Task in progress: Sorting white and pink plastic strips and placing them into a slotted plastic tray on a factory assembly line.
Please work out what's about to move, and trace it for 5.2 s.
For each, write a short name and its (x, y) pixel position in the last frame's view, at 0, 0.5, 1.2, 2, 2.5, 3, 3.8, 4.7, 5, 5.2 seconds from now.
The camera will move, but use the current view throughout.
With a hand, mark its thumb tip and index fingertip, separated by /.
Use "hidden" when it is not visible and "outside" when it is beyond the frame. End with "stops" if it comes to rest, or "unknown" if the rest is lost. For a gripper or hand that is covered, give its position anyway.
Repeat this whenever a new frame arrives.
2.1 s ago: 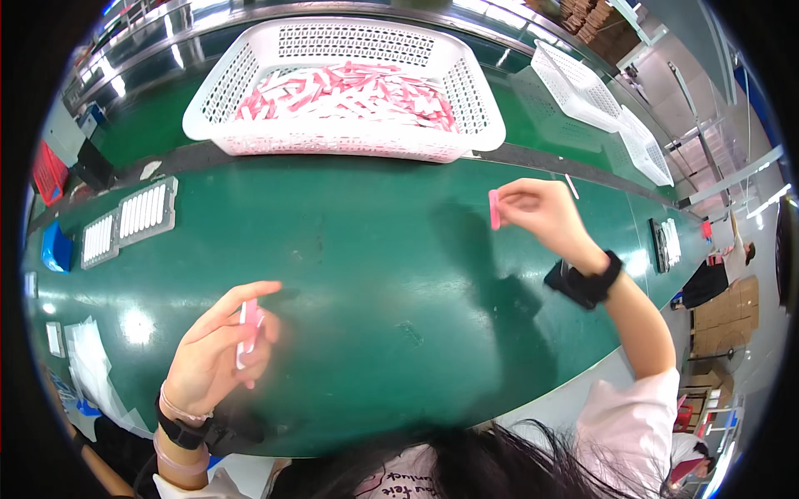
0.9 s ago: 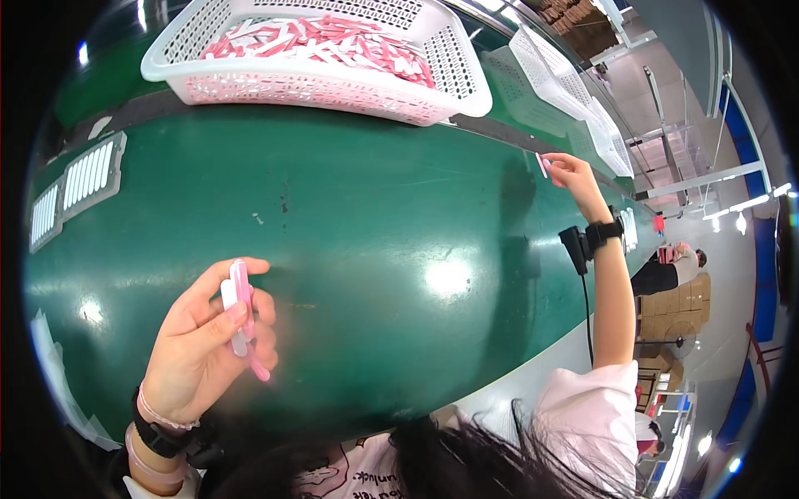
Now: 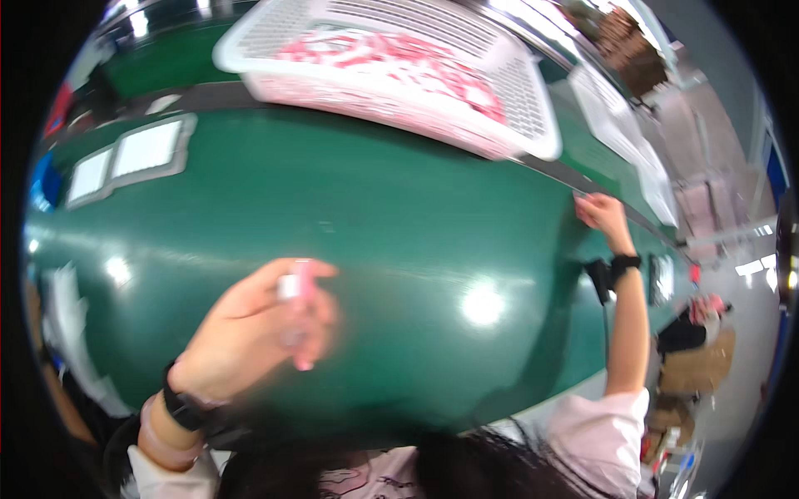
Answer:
bunch of pink and white strips: (300, 309) (318, 309) (321, 334) (412, 327) (460, 320) (412, 346) (394, 345) (370, 317) stops
left hand: (309, 298)/(329, 266) (329, 295)/(351, 259) (331, 332)/(334, 326) (544, 290)/(556, 274) (487, 320)/(487, 318) (419, 356)/(430, 323) (393, 353)/(397, 308) (376, 312)/(396, 283) (373, 310)/(394, 285) (371, 307)/(397, 288)
right hand: (585, 196)/(584, 207) (473, 245)/(463, 226) (666, 118)/(657, 119) unknown

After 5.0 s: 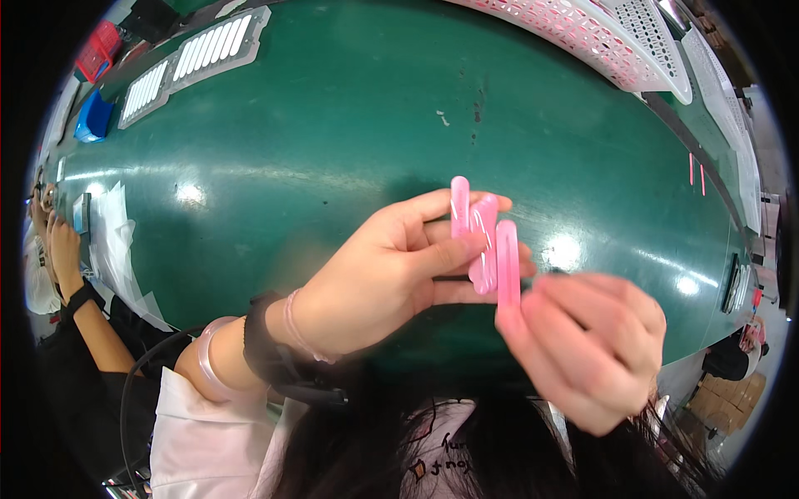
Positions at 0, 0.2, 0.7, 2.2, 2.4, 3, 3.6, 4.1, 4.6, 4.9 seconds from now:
bunch of pink and white strips: (478, 240) (477, 237) (492, 268) (465, 256) (469, 270) (476, 333) (480, 359) (335, 407) (287, 378) (413, 344)
clear slotted plastic tray: hidden hidden hidden hidden hidden (79, 276) (79, 276) (183, 269) (277, 238) (487, 248)
left hand: (482, 225)/(504, 201) (480, 222)/(509, 204) (497, 280)/(520, 253) (477, 233)/(503, 259) (480, 277)/(506, 273) (480, 337)/(513, 332) (490, 371)/(505, 325) (340, 411)/(344, 387) (297, 381)/(295, 360) (435, 368)/(416, 344)
right hand: (511, 316)/(511, 319) (513, 296)/(516, 276) (528, 266)/(522, 217) (501, 239)/(485, 212) (501, 243)/(480, 217) (510, 307)/(501, 292) (569, 347)/(591, 313) (270, 268)/(236, 218) (340, 249)/(283, 213) (528, 274)/(484, 238)

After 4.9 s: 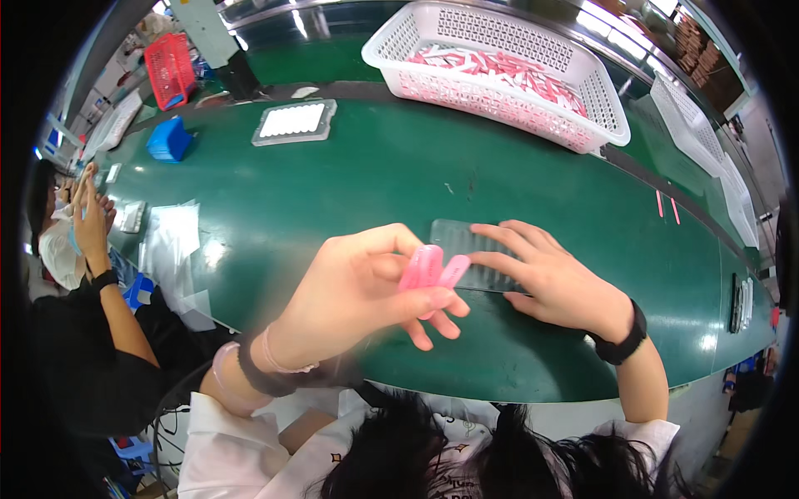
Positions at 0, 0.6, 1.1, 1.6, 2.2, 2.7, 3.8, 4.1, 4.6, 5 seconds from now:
bunch of pink and white strips: (428, 274) (426, 214) (416, 218) (421, 218) (434, 226) (426, 224) (437, 220) (430, 211) (433, 217) (438, 217)
clear slotted plastic tray: (477, 256) (487, 215) stops
pink and white plastic strip: hidden (482, 225) (486, 229) (477, 248) (456, 206) stops
pink and white plastic strip: hidden hidden hidden hidden (461, 230) (496, 227) (467, 207) stops
pink and white plastic strip: hidden hidden hidden hidden hidden hidden (462, 220) (490, 194) (478, 203) (466, 213)
pink and white plastic strip: hidden hidden hidden hidden hidden hidden hidden hidden (458, 227) (502, 203)
left hand: (440, 291)/(430, 276) (441, 225)/(442, 216) (427, 221)/(429, 216) (430, 224)/(436, 218) (438, 230)/(440, 227) (432, 215)/(444, 217) (437, 222)/(453, 221) (429, 213)/(446, 213) (436, 216)/(451, 221) (436, 213)/(455, 223)
right hand: (515, 290)/(478, 259) (508, 228)/(508, 215) (494, 281)/(496, 266) (477, 321)/(467, 287) (483, 265)/(479, 212) (497, 217)/(506, 211) (472, 204)/(469, 193) (491, 184)/(502, 180) (469, 211)/(467, 203) (504, 199)/(511, 187)

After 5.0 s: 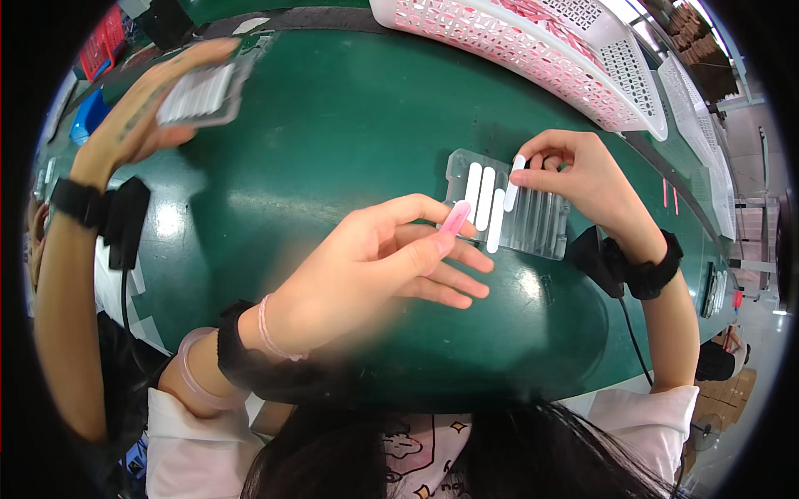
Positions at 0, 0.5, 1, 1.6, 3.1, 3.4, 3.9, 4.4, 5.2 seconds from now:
bunch of pink and white strips: hidden hidden hidden hidden hidden hidden outside outside (546, 337)
pink and white plastic strip: (496, 221) (496, 221) (496, 191) (498, 206) stops
pink and white plastic strip: (514, 182) (511, 208) stops
pink and white plastic strip: hidden (512, 228) (526, 181) (522, 214) stops
left hand: (457, 224)/(473, 227) (473, 251)/(492, 266) (444, 305)/(485, 228) (449, 332)/(503, 256) (482, 38)/(459, 17) (480, 14)/(472, 7) outside outside (560, 334)/(557, 307)
right hand: (522, 182)/(528, 164) (538, 196)/(531, 192) (525, 174)/(532, 172) (528, 247)/(545, 163) (502, 238)/(496, 157) (512, 232)/(498, 159) (513, 238)/(504, 172) (526, 248)/(526, 175) (594, 276)/(567, 243)

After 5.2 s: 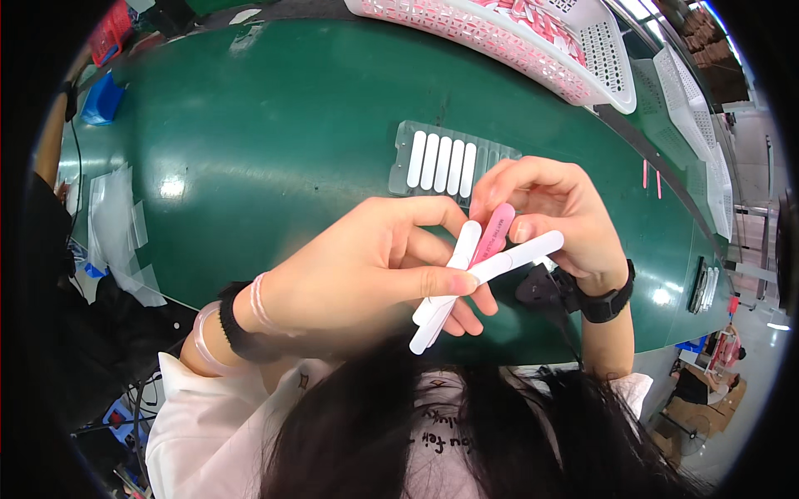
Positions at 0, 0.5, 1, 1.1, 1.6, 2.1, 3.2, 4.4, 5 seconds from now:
bunch of pink and white strips: (462, 277) (400, 197) (390, 190) (389, 192) (385, 185) (402, 197) (409, 198) (409, 185) (421, 187)
pink and white plastic strip: hidden (487, 150) (476, 173) stops
pink and white plastic strip: (494, 232) (572, 176) (572, 176) (579, 188) (578, 203) (518, 212) (491, 179) (481, 174) (481, 174)
left hand: (472, 273)/(477, 252) (408, 173)/(413, 163) (397, 167)/(402, 152) (394, 165)/(400, 149) (388, 158)/(394, 146) (414, 174)/(418, 157) (415, 171)/(424, 150) (414, 163)/(426, 121) (423, 182)/(443, 147)
right hand: (510, 222)/(483, 191) (503, 197)/(491, 172) (593, 202)/(583, 178) (596, 200)/(592, 184) (591, 208)/(592, 200) (555, 245)/(535, 224) (505, 241)/(500, 213) (448, 247)/(437, 229) (458, 245)/(434, 236)

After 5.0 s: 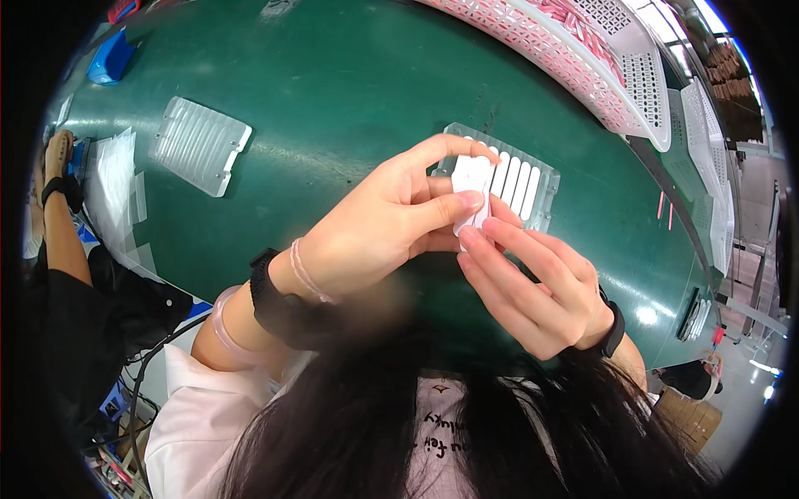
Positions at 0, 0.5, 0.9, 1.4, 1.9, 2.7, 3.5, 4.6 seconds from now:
bunch of pink and white strips: (472, 197) (471, 215) (478, 231) (524, 213) (500, 200) (470, 185) (462, 185) (245, 216)
pink and white plastic strip: hidden hidden hidden hidden hidden (546, 182) (537, 196) (537, 196)
left hand: (480, 195)/(497, 158) (476, 213)/(500, 195) (490, 203)/(521, 197) (501, 220)/(523, 205) (496, 224)/(504, 214) (483, 202)/(487, 195) (477, 194)/(487, 194) (242, 222)/(268, 205)
right hand: (497, 261)/(480, 252) (500, 267)/(482, 252) (500, 282)/(481, 270) (539, 208)/(538, 173) (518, 224)/(529, 179) (555, 182)/(561, 162) (538, 224)/(562, 139) (216, 175)/(183, 92)

